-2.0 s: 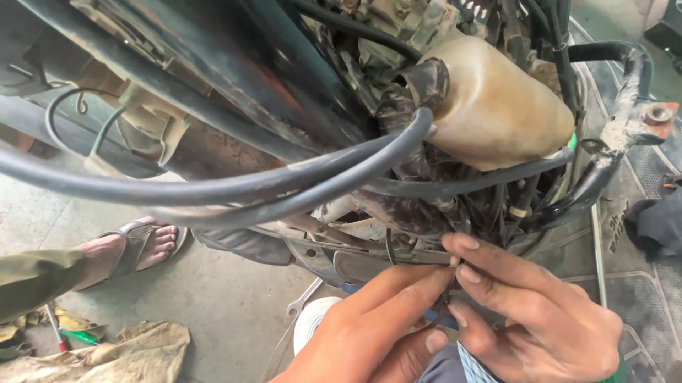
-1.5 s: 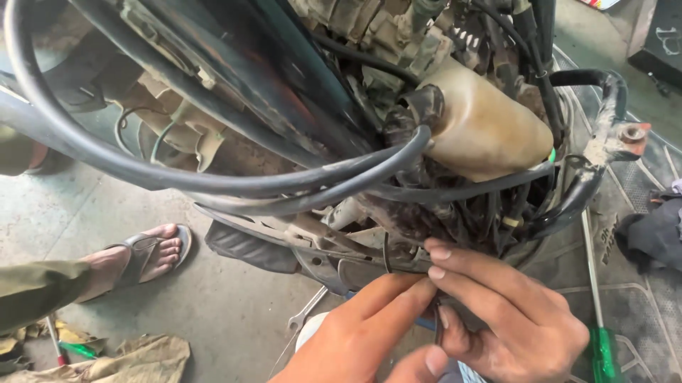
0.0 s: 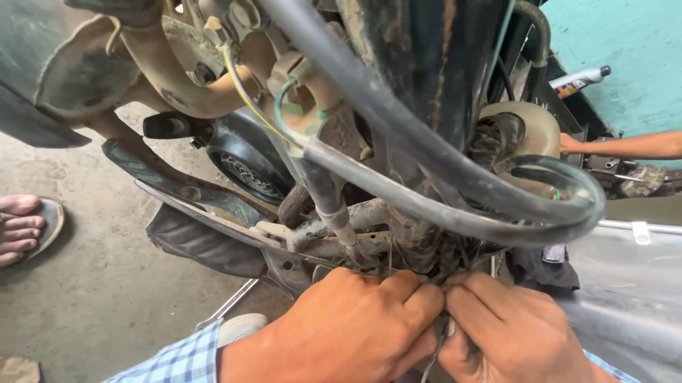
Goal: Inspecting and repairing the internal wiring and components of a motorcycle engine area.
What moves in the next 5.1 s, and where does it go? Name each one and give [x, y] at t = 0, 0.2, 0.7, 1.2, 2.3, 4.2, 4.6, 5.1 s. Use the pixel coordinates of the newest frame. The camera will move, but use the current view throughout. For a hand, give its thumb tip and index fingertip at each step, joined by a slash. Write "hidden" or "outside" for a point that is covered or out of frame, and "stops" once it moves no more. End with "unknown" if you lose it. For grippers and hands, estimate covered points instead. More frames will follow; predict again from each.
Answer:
black cable tie: [442, 314] [442, 310] [437, 310] [449, 313] [427, 351] hidden hidden hidden
left hand: [429, 341]/[414, 310] [434, 335]/[412, 308] [424, 331]/[414, 311] [444, 337]/[413, 318] [411, 356]/[428, 342] outside outside outside
right hand: [443, 317]/[454, 302] [442, 315]/[451, 299] [451, 323]/[442, 292] [446, 321]/[452, 302] [604, 356]/[600, 337] [311, 327]/[301, 312] unknown

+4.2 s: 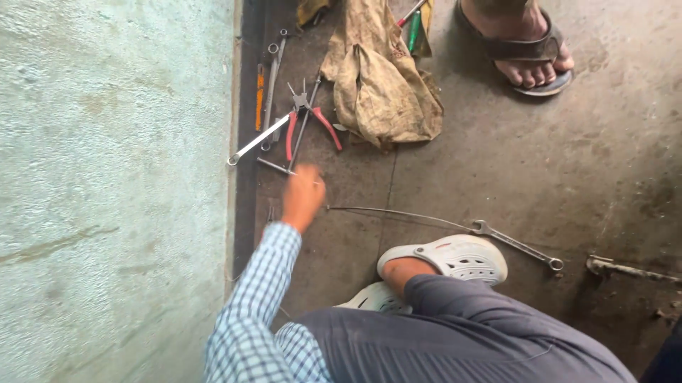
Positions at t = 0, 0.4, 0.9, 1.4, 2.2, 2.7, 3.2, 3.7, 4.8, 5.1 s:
small green-handled screwdriver: [415, 29] [415, 29] hidden hidden outside outside outside outside outside outside
left hand: [318, 181]/[318, 174] [311, 92]/[298, 77] [383, 57]/[375, 51] outside outside outside outside outside outside outside

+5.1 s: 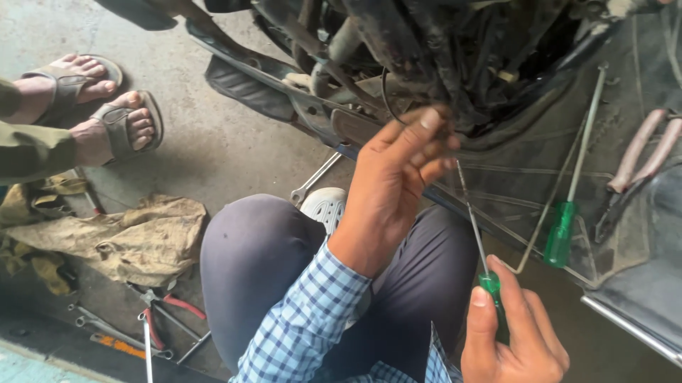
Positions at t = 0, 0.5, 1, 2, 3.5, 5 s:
small green-handled screwdriver: [485, 268] [485, 266] [493, 287] [459, 293] [450, 264] [466, 268]
black cable tie: [403, 119] [450, 147] [452, 154] [460, 151] [450, 145] [462, 141]
left hand: [410, 113]/[428, 107] [441, 129]/[462, 139] [445, 132]/[447, 149] [452, 133]/[471, 141] [448, 128]/[452, 142] [458, 120]/[472, 159]
right hand: [485, 290]/[497, 263] [490, 289]/[498, 258] [504, 309]/[509, 280] [462, 313]/[473, 295] [445, 280]/[461, 262] [466, 282]/[479, 263]

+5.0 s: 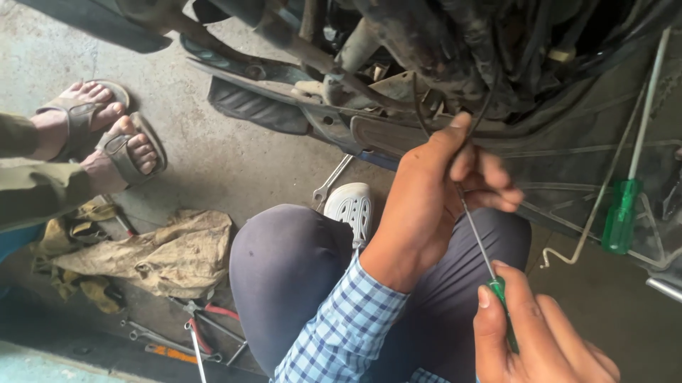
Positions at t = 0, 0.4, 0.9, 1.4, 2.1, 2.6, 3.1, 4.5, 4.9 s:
small green-handled screwdriver: [491, 274] [465, 272] [467, 265] [468, 258] [453, 245] [456, 257] [552, 206] [433, 138] [438, 142]
black cable tie: [458, 144] [439, 152] [434, 140] [434, 142] [437, 136] [438, 144] [436, 132] [373, 137] [371, 134]
left hand: [451, 120]/[473, 162] [444, 124]/[500, 122] [428, 122]/[454, 144] [427, 117]/[455, 141] [430, 112]/[454, 138] [432, 113]/[457, 138] [431, 113]/[453, 145] [320, 71]/[326, 118] [310, 81]/[316, 130]
right hand: [493, 290]/[504, 267] [469, 288]/[481, 264] [464, 280]/[476, 260] [468, 273]/[478, 251] [459, 270]/[450, 247] [456, 265]/[467, 244] [561, 232]/[563, 214] [471, 68]/[436, 120] [472, 90]/[435, 133]

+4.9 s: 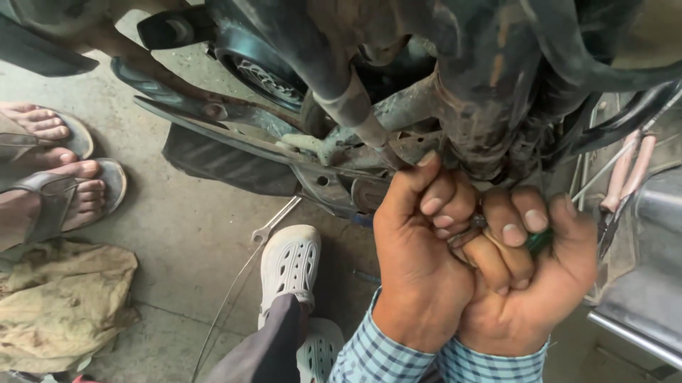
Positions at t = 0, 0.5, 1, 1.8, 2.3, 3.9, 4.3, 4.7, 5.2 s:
small green-handled screwdriver: [530, 240] [533, 241] [531, 235] [547, 230] [548, 195] hidden hidden hidden [451, 260]
black cable tie: [476, 222] [476, 226] [480, 229] [484, 222] hidden hidden hidden hidden [393, 178]
left hand: [425, 155]/[425, 209] [417, 156]/[422, 209] [443, 150]/[444, 197] [450, 154]/[445, 202] [445, 166]/[443, 198] unknown
right hand: [569, 203]/[537, 235] [573, 203]/[543, 232] [554, 182]/[525, 209] [557, 187]/[547, 216] [530, 193]/[509, 217] unknown

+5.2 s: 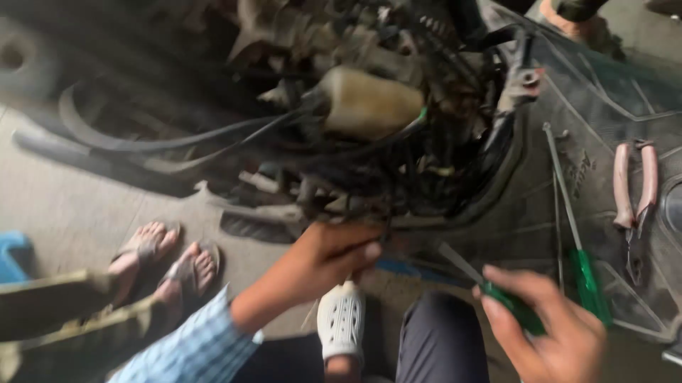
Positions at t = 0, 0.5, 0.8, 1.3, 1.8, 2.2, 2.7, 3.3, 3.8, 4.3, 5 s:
small green-handled screwdriver: [488, 288] [480, 331] [478, 334] [469, 337] [470, 343] [474, 341] [483, 345] [485, 375] [463, 372] [440, 325] [447, 322]
black cable tie: [388, 228] [393, 248] [396, 254] [392, 253] [390, 253] [393, 250] [396, 250] [397, 263] [399, 265] [405, 261] [400, 260]
left hand: [380, 258]/[395, 248] [390, 256]/[394, 250] [390, 261]/[396, 253] [388, 260]/[397, 257] [389, 262]/[404, 252] [391, 259]/[405, 252] [391, 258]/[405, 248] [387, 273]/[406, 254] [387, 276]/[409, 256] [380, 274]/[407, 248] [375, 271]/[404, 243]
right hand: [499, 305]/[504, 279] [490, 369]/[484, 322] [488, 358]/[487, 320] [484, 363]/[483, 326] [487, 370]/[485, 331] [482, 357]/[490, 333] [486, 364]/[493, 339] outside/[498, 364] outside/[474, 361] [475, 374]/[467, 337] [472, 343]/[457, 335]

